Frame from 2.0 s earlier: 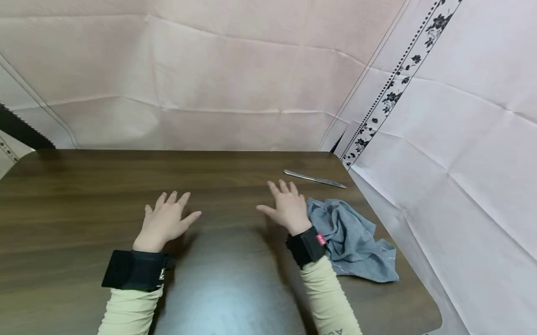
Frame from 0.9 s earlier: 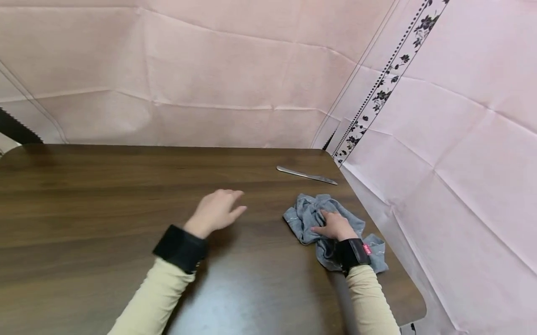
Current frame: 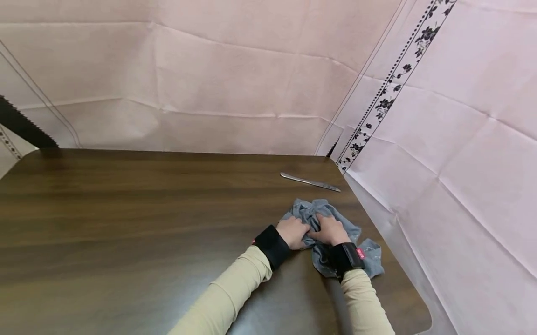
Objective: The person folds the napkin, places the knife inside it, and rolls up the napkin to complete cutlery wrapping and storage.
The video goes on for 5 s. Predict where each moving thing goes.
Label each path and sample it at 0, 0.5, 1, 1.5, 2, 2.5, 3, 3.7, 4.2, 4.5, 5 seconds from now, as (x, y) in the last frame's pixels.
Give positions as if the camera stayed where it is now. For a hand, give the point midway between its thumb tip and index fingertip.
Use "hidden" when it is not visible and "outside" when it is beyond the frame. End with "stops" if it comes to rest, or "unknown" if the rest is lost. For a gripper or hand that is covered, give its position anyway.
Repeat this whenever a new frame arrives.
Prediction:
gray cloth napkin with white stitching: (326, 239) (278, 232) (240, 229) (222, 229) (215, 228) (208, 227) (211, 228) (208, 231) (207, 227) (209, 224) (205, 222)
left hand: (305, 239) (253, 231) (200, 226) (174, 233) (171, 233) (172, 232) (171, 234) (172, 213) (156, 203) (150, 196) (168, 187)
right hand: (311, 224) (261, 218) (218, 215) (217, 219) (226, 219) (225, 218) (227, 218) (244, 216) (258, 214) (264, 213) (237, 196)

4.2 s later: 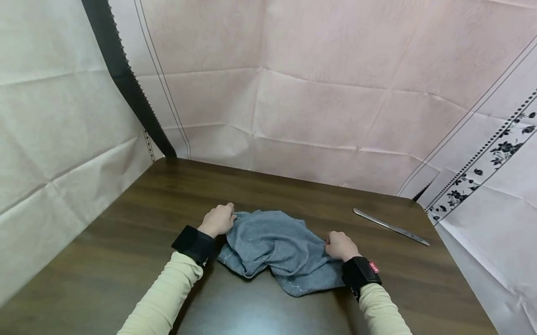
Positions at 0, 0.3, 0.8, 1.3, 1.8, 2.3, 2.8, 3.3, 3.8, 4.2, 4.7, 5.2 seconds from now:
gray cloth napkin with white stitching: (281, 251) (284, 249) (282, 247) (278, 250) (283, 249) (282, 246) (281, 240) (278, 238) (277, 232) stops
left hand: (234, 216) (229, 209) (247, 204) (262, 214) (242, 234) (215, 219) (221, 200) (230, 235) (223, 218) (229, 211) (272, 264) (270, 273)
right hand: (328, 247) (334, 247) (307, 224) (278, 230) (302, 221) (335, 210) (316, 210) (318, 226) (320, 229) stops

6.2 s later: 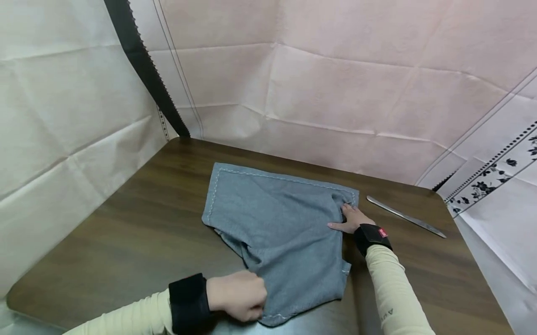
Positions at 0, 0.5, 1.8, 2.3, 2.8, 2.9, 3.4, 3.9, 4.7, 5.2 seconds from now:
gray cloth napkin with white stitching: (284, 237) (285, 237) (289, 237) (289, 237) (286, 233) (286, 232) (284, 234) (283, 235) (281, 238) (276, 245)
left hand: (252, 306) (231, 248) (211, 243) (207, 241) (189, 238) (188, 238) (185, 233) (182, 233) (199, 214) (183, 231)
right hand: (333, 215) (344, 266) (373, 264) (359, 232) (366, 225) (367, 226) (354, 276) (357, 298) (343, 291) unknown

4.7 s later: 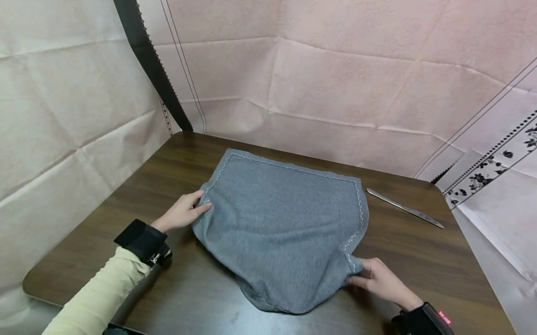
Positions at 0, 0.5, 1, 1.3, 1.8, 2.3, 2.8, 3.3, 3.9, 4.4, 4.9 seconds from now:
left hand: (205, 206) (189, 222) (201, 214) (228, 220) (233, 220) (234, 223) (231, 221) (228, 219) (213, 249) (212, 258) (168, 288)

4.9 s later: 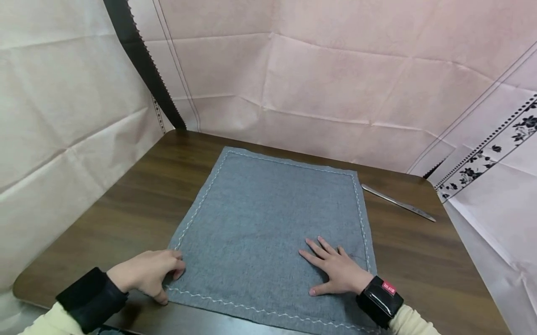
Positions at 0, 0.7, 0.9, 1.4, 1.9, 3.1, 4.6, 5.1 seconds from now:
gray cloth napkin with white stitching: (280, 228) (281, 228) (281, 229) (286, 232) (287, 232) (298, 223) (314, 212) (313, 211)
left hand: (168, 291) (177, 268) (192, 248) (231, 229) (231, 236) (259, 239) (279, 225) (279, 224)

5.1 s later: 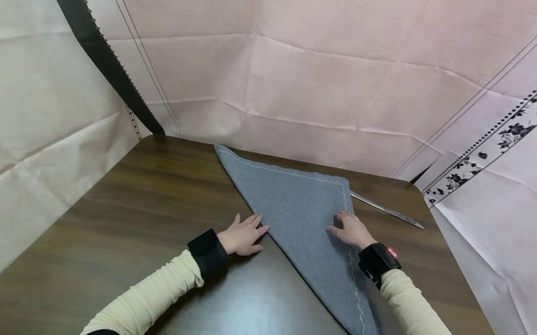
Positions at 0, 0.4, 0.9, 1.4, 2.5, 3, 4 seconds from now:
gray cloth napkin with white stitching: (300, 221) (302, 223) (303, 220) (304, 222) (283, 210) (274, 212) (273, 214)
left hand: (264, 237) (265, 238) (266, 237) (269, 212) (251, 240) (249, 247) (182, 219)
right hand: (334, 218) (350, 219) (357, 211) (331, 237) (311, 230) unknown

